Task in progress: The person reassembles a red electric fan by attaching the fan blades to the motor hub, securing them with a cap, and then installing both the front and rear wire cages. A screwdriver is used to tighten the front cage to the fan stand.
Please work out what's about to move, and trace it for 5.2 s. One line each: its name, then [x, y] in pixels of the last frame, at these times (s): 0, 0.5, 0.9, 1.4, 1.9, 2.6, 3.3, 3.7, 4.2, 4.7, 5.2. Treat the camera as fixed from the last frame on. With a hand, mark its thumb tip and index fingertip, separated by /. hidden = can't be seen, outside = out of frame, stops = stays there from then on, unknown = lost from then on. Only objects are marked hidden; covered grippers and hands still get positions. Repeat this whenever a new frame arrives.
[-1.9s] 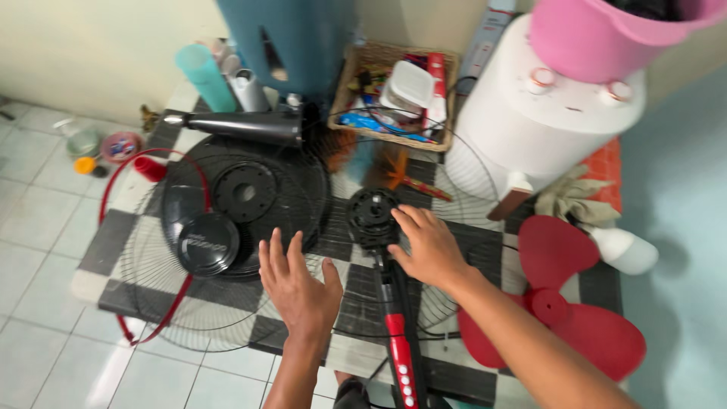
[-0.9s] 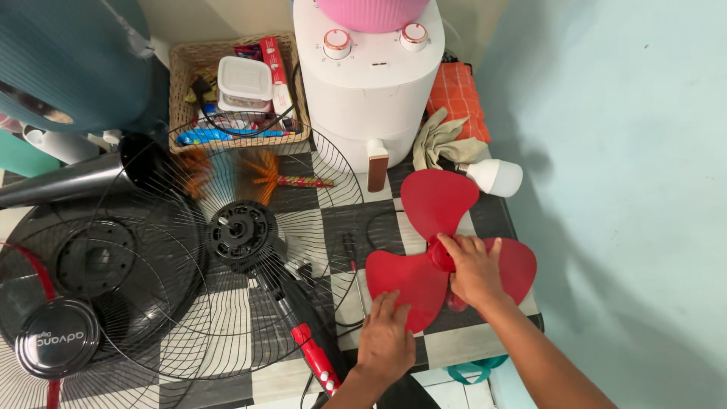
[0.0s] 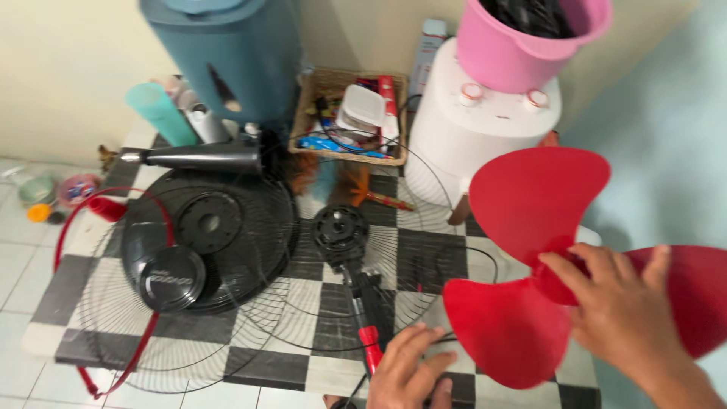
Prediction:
red three-blade fan propeller: [559, 273] [431, 234] [335, 223] [339, 192] [342, 202] [337, 217] stops
left hand: [442, 381]/[445, 357] [351, 312]/[341, 282] [248, 280]/[254, 264] [250, 233]/[259, 229] [258, 240]/[261, 233] [259, 253]/[254, 245] [331, 234]/[318, 211] [331, 234]/[317, 210] [330, 237]/[316, 211] [337, 236]/[324, 218] [378, 277]/[348, 248]
right hand: [578, 311]/[551, 255] [453, 264]/[415, 210] [378, 217]/[376, 188] [379, 179]/[377, 172] [375, 190]/[374, 184] [352, 226]/[350, 192] [346, 241]/[346, 197] [345, 241]/[344, 198] [345, 245]/[343, 201] [356, 238]/[340, 197] [359, 233]/[334, 200]

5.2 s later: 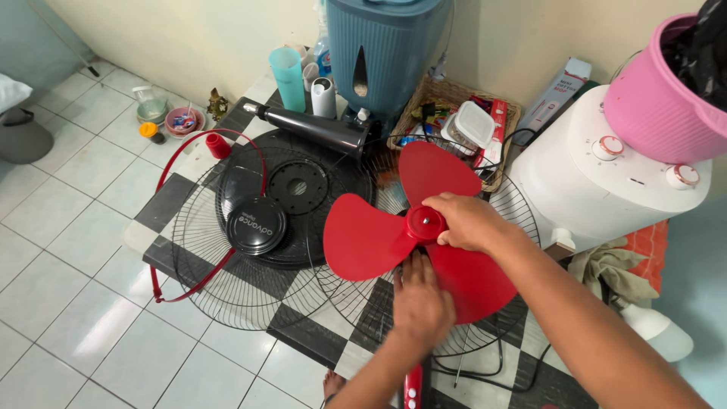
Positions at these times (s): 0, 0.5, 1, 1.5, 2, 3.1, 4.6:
left hand: [447, 289]/[425, 252] [455, 270]/[422, 243] [458, 269]/[422, 245] [460, 265]/[425, 240] [452, 274]/[422, 239] [302, 292]/[347, 274] outside
right hand: [441, 241]/[425, 202] [434, 237]/[421, 210] [434, 237]/[419, 205] [433, 241]/[421, 212] [435, 240]/[422, 204] [414, 321]/[418, 346] outside/[567, 401]

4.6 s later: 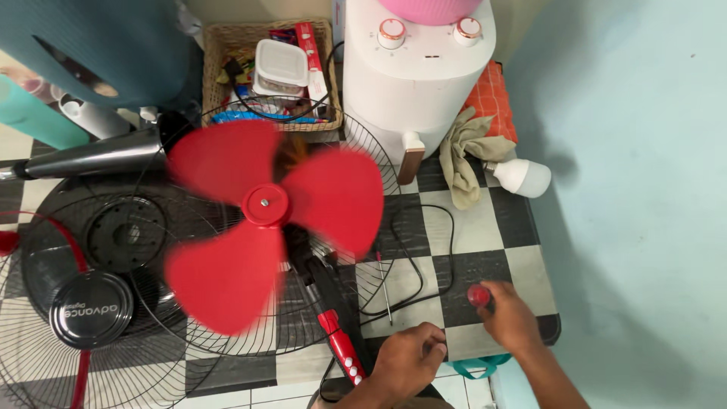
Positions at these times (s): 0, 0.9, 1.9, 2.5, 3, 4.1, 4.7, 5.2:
small red blade-locking cap: [478, 295] [417, 210] [221, 220] [223, 220] [216, 227] [220, 228] [227, 221] [228, 221]
left hand: [442, 348]/[439, 341] [301, 301]/[270, 257] [287, 258]/[241, 218] [291, 276]/[250, 235] [257, 303]/[247, 268] [253, 317]/[208, 283] [195, 303]/[195, 309] [194, 301]/[199, 305]
right hand: [479, 308]/[486, 284] [429, 215]/[435, 186] [271, 212]/[249, 193] [259, 216]/[262, 193] [260, 210]/[245, 196] [267, 210]/[239, 192] [270, 217]/[255, 186] [262, 212]/[257, 183]

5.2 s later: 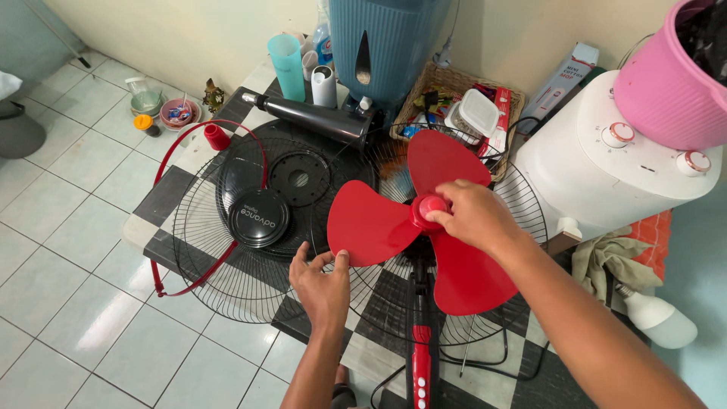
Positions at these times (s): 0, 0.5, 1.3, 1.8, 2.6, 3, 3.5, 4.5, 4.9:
left hand: [345, 253]/[340, 259] [344, 253]/[322, 246] [345, 250]/[319, 242] [345, 251]/[317, 242] [345, 251]/[317, 242] [345, 250]/[332, 242] [345, 249]/[338, 244] stops

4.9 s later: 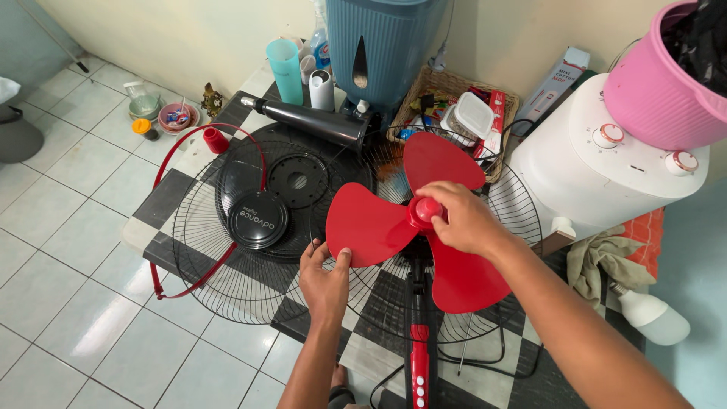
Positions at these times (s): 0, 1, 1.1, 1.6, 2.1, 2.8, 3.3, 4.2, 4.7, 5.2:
right hand: [433, 215]/[424, 193] [431, 214]/[426, 196] [429, 215]/[435, 199] [429, 219]/[434, 197] [428, 216]/[439, 199] [427, 215]/[442, 208] [425, 218]/[444, 210] [425, 219]/[444, 206] [423, 219]/[442, 203] [428, 218]/[436, 202]

